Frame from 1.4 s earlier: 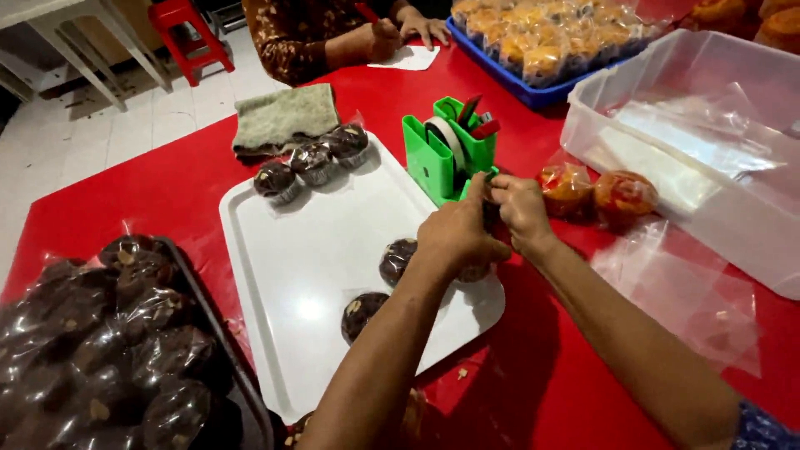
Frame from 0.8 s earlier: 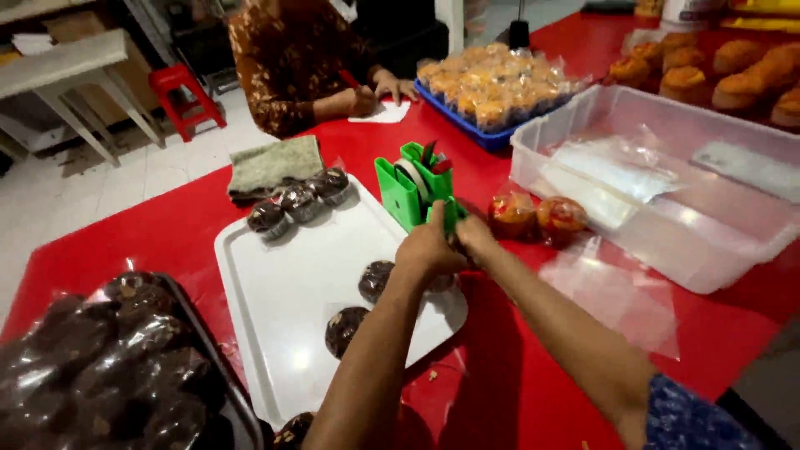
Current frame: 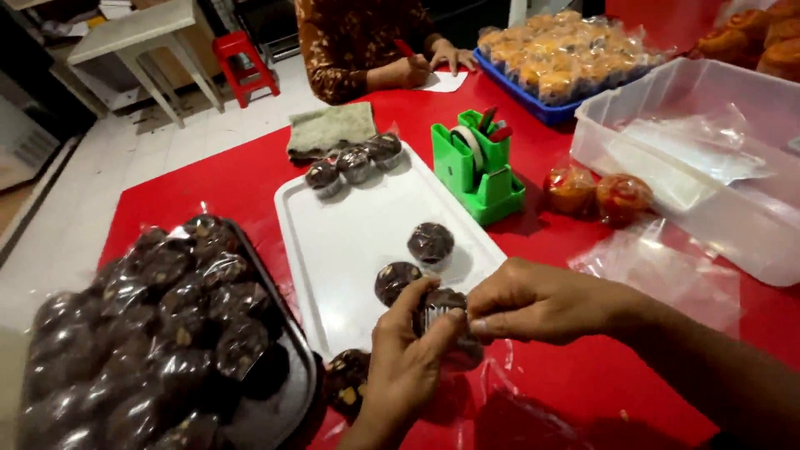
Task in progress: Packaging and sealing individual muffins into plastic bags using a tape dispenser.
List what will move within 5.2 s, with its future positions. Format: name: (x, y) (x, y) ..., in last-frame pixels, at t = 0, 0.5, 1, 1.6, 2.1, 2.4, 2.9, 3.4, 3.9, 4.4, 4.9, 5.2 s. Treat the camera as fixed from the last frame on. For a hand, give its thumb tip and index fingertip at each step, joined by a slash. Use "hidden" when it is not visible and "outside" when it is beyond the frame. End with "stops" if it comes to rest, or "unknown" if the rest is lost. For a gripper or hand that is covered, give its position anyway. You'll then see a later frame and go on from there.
plastic-wrapped chocolate muffin: (444, 320) (419, 348) (414, 354) (397, 376) (330, 403) (300, 417) (272, 401) (271, 393) (226, 305) stops
black tray of wrapped chocolate muffins: (169, 337) (169, 337) (169, 337) (169, 337) (169, 337) (169, 337) (169, 337) (169, 337) (169, 337) (187, 366) (173, 335) (170, 281)
left hand: (456, 312)/(450, 285) (403, 347)/(411, 324) (416, 387)/(393, 335) (392, 411)/(373, 359) (297, 448)/(287, 395) outside/(233, 398) outside outside outside outside outside (101, 382)/(27, 429)
right hand: (471, 331)/(501, 339) (436, 361)/(460, 369) (443, 379)/(465, 373) (417, 397)/(454, 372) (329, 414)/(304, 357) outside/(240, 419) (272, 444)/(226, 391) (274, 444)/(242, 368) (318, 380)/(302, 323) (264, 445)/(249, 348) (271, 418)/(253, 324) (270, 340)/(269, 271)

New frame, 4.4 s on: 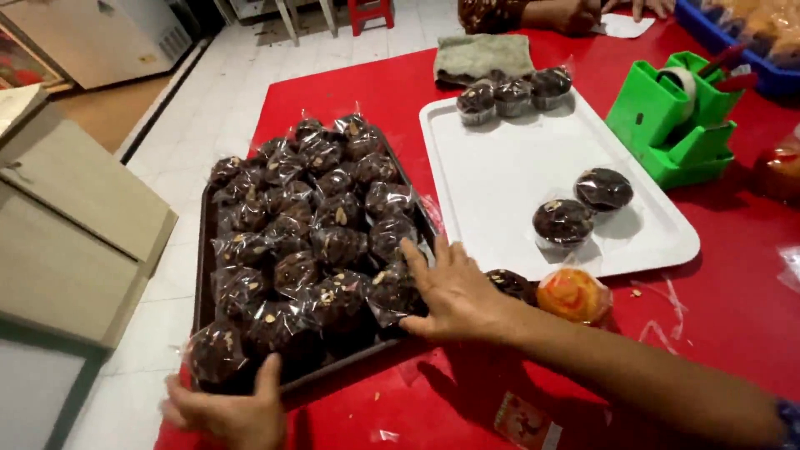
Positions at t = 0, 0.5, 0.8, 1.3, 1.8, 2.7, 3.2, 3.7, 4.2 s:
black tray of wrapped chocolate muffins: (315, 247) (312, 213) (313, 167) (319, 163) stops
white tray: (545, 179) (545, 179) (545, 179) (545, 179) (558, 177) (552, 205) stops
chocolate muffin with almond slices: (510, 288) (510, 288) (510, 288) (510, 288) (510, 288) (494, 350) (334, 273) (356, 260) (481, 191)
wrapped orange muffin with red swirl: (572, 297) (572, 297) (572, 297) (572, 297) (572, 297) (565, 348) (393, 260) (467, 193) (562, 156)
left hand: (279, 353)/(177, 369) (243, 302)/(172, 328) (255, 237)/(201, 256) (474, 246)/(473, 233) (489, 257)/(493, 260) (497, 383)/(488, 296) (349, 294)/(311, 234) (374, 281)/(339, 223) (488, 217)/(471, 158)
right hand: (402, 327)/(400, 240) (400, 309)/(398, 222) (400, 244)/(406, 181) (585, 176)/(589, 170) (605, 271)/(599, 270) (547, 382)/(522, 283) (371, 289)/(375, 219) (448, 196)/(451, 148) (551, 132)/(547, 135)

